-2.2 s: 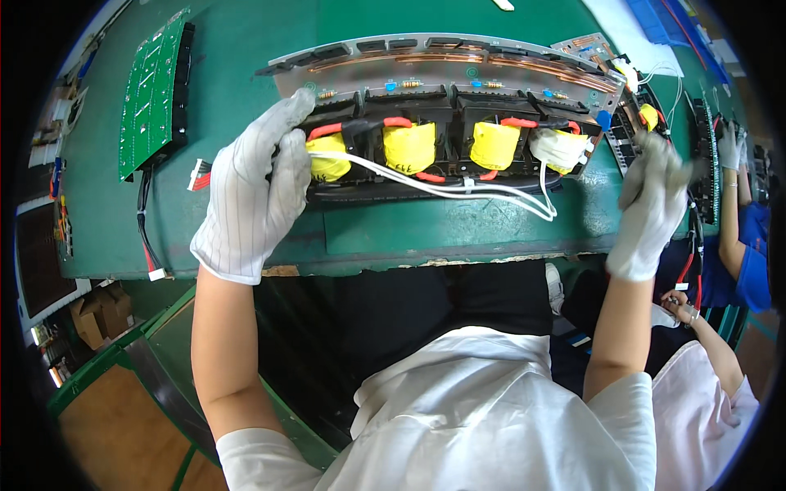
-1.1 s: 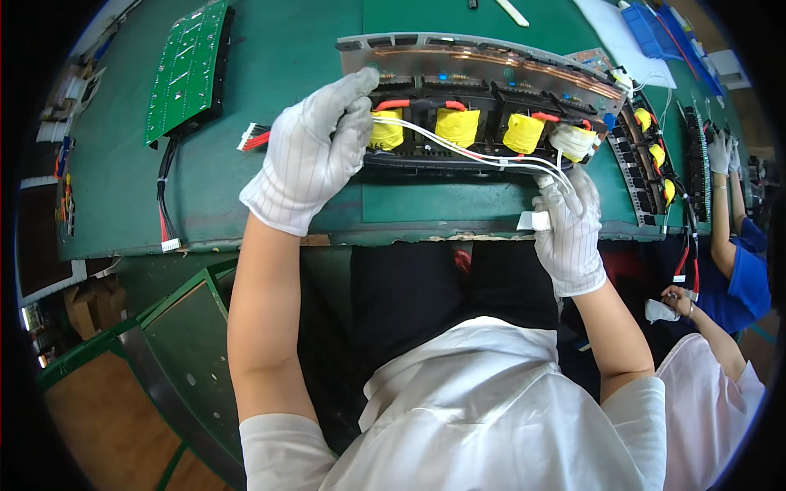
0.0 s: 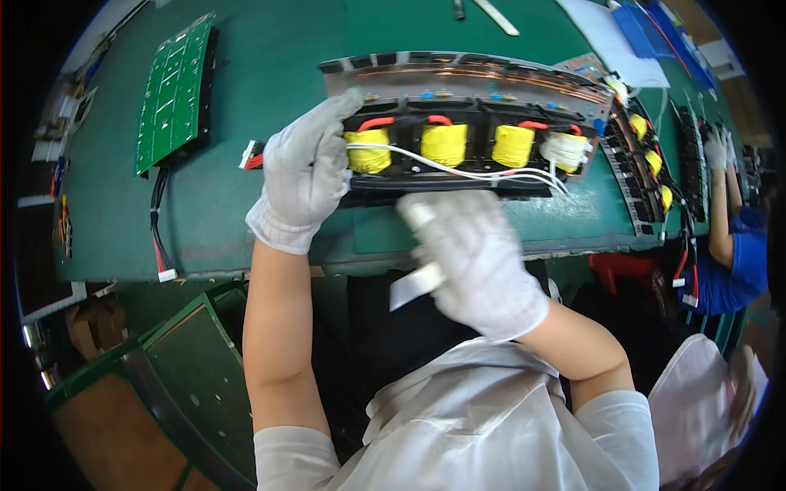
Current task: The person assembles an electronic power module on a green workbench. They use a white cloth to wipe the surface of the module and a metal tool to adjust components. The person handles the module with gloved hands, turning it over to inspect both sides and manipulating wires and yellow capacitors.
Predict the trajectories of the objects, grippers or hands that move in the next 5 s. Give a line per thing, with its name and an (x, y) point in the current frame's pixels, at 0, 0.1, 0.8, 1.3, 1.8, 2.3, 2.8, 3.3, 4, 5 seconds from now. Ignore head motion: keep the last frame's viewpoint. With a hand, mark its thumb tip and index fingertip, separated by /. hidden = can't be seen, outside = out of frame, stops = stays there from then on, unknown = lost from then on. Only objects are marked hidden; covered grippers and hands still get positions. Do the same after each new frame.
power module with yellow transformers: (467, 126) (468, 129) (469, 124) (467, 128) (473, 136) (467, 133) (458, 134) (448, 138) (468, 172) (469, 198)
metal blade tool with white handle: (425, 280) (449, 277) (458, 302) (449, 270) (459, 314) (431, 331) (530, 288) (584, 238) (630, 188) (644, 193)
left hand: (346, 131)/(351, 99) (353, 134)/(355, 99) (345, 123)/(355, 98) (328, 140)/(336, 108) (328, 153)/(341, 112) (326, 142)/(336, 106) (314, 147)/(323, 108) (309, 157)/(306, 115) (336, 205)/(335, 169) (358, 219)/(353, 201)
right hand: (435, 252)/(417, 203) (457, 252)/(443, 210) (448, 279)/(445, 253) (465, 261)/(451, 206) (460, 291)/(447, 254) (440, 313)/(436, 299) (516, 264)/(530, 252) (625, 168)/(610, 152) (622, 163)/(611, 158) (625, 183)/(624, 168)

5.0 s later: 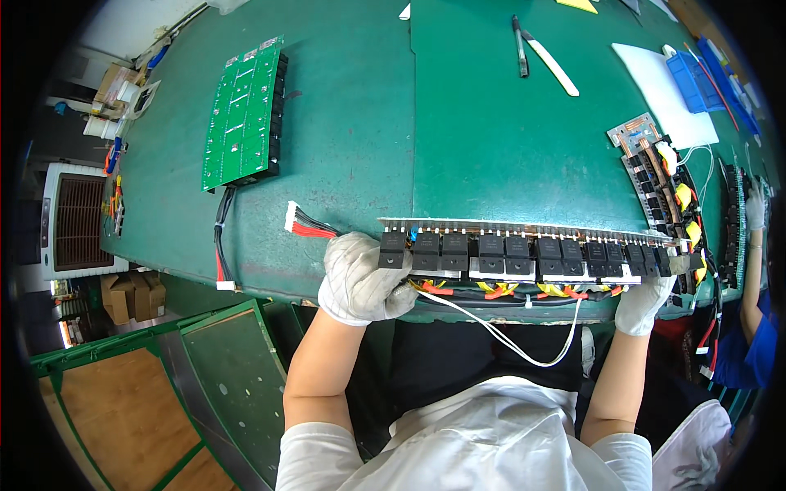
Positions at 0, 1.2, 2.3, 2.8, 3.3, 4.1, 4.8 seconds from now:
power module with yellow transformers: (516, 260) (514, 263) (520, 247) (519, 239) stops
metal blade tool with white handle: (680, 263) (675, 262) (674, 253) (671, 251) (671, 246) stops
left hand: (414, 272)/(411, 256) (399, 271)/(407, 244) (363, 276)/(354, 242) (366, 274)/(351, 235) (362, 270)/(347, 234) (397, 270)/(386, 233) (406, 260)/(395, 238)
right hand: (664, 252)/(666, 235) (665, 248)/(665, 230) (659, 231)/(642, 234) (657, 229)/(643, 229) (659, 226)/(641, 224) (658, 228)/(662, 214) (666, 225)/(653, 215)

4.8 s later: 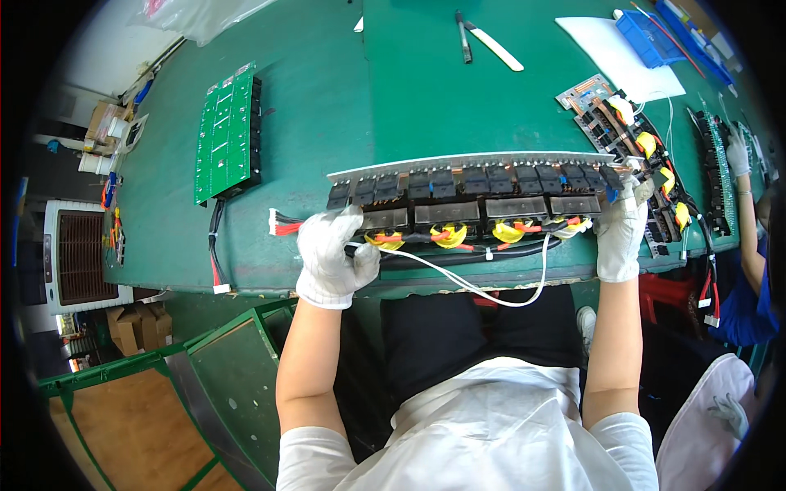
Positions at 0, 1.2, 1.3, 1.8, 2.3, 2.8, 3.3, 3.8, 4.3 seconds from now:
power module with yellow transformers: (473, 206) (466, 202) (463, 197) (470, 201) (476, 242) (483, 238) (479, 237) (482, 232) (490, 225)
metal blade tool with white handle: (645, 189) (625, 197) (623, 195) (622, 194) (638, 211) (622, 201) (633, 195) (636, 193) (641, 187)
left hand: (373, 238)/(358, 218) (359, 241)/(342, 205) (359, 240)/(340, 203) (359, 249)/(325, 185) (357, 276)/(329, 209) (378, 257)/(366, 207) (391, 247)/(381, 203) (396, 254)/(384, 204) (401, 253)/(390, 199)
right hand: (630, 172)/(616, 166) (601, 180)/(595, 179) (599, 182)/(592, 178) (598, 179)/(591, 183) (615, 209)/(603, 221) (606, 206)/(592, 219) (615, 199)/(601, 202) (618, 198)/(606, 198) (631, 200)/(616, 192)

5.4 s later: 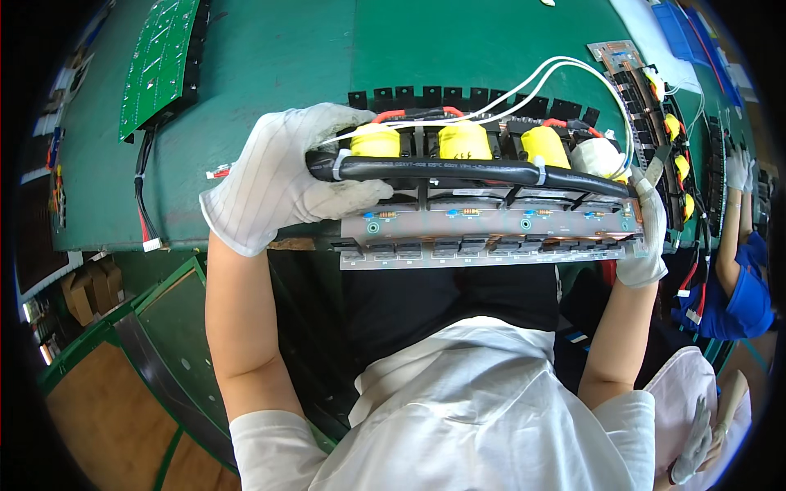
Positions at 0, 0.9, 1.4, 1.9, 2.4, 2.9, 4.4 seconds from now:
power module with yellow transformers: (485, 178) (486, 182) (482, 178) (476, 175) (477, 165) (473, 158) (509, 194)
metal blade tool with white handle: (655, 169) (651, 169) (646, 167) (639, 160) (640, 161) (639, 163) (648, 197)
left hand: (381, 194)/(365, 119) (351, 195)/(352, 121) (376, 191)/(346, 113) (367, 158)/(334, 105) (359, 142)/(335, 108) (354, 136)/(333, 111) (452, 222)/(509, 122)
right hand: (636, 186)/(624, 165) (624, 194)/(620, 169) (611, 188)/(614, 165) (610, 178)/(602, 161) (627, 163)/(606, 164) (621, 162)/(603, 164) (624, 198)/(605, 186)

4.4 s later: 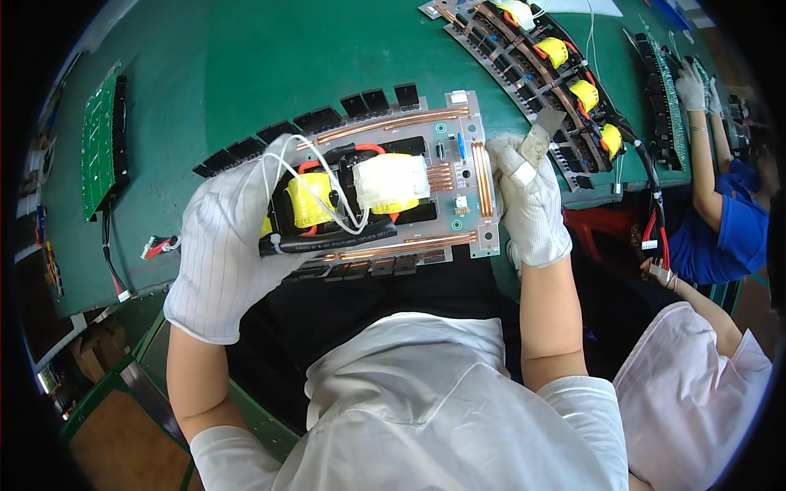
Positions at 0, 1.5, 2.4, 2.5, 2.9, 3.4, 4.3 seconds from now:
power module with yellow transformers: (325, 196) (326, 201) (290, 229) (290, 226) (293, 223) (292, 227) (296, 231)
metal blade tool with white handle: (536, 144) (544, 154) (471, 204) (479, 199) (483, 203) (502, 221) (513, 216)
left hand: (292, 234)/(284, 137) (297, 235)/(286, 168) (264, 252)/(264, 187) (261, 248)/(270, 180) (265, 248)/(267, 175) (254, 246)/(261, 202) (261, 261)/(250, 255)
right hand: (495, 155)/(479, 149) (507, 149)/(486, 154) (447, 213)/(458, 219) (448, 208)/(452, 212) (452, 217)/(451, 210) (461, 227)/(467, 221) (472, 220)/(476, 216)

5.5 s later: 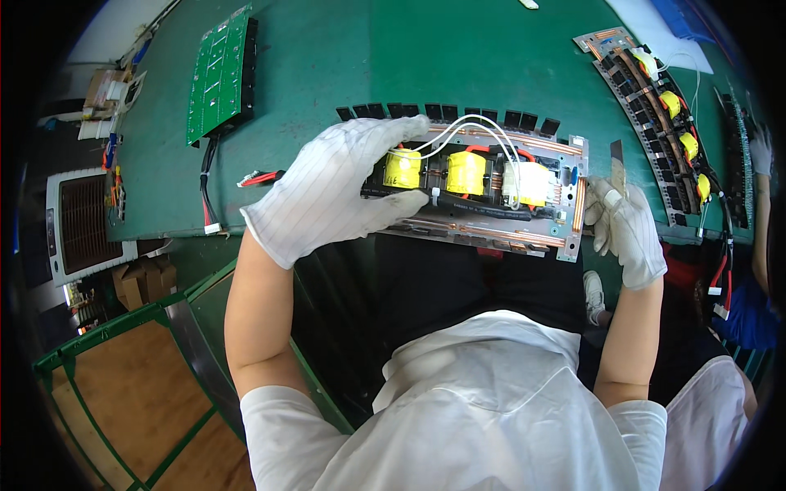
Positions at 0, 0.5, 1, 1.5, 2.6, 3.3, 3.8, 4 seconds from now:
power module with yellow transformers: (442, 178) (434, 178) (436, 179) (406, 189) (422, 185) (422, 179) (415, 165) (399, 84)
metal blade tool with white handle: (618, 174) (568, 253) hidden hidden hidden (585, 230) (612, 263) (605, 258)
left hand: (403, 198)/(423, 124) (376, 178)/(412, 120) (397, 148)/(415, 115) (380, 153)/(375, 128) (384, 156)/(393, 115) (410, 190)/(418, 131) (353, 181)/(396, 107) (280, 136)/(347, 28)
right hand: (596, 177)/(589, 202) (580, 267)/(582, 229) (546, 258)/(541, 259) (522, 226)/(521, 223) (534, 247)/(527, 240) (543, 261)/(596, 188) (589, 267)/(612, 252) (584, 260)/(604, 249)

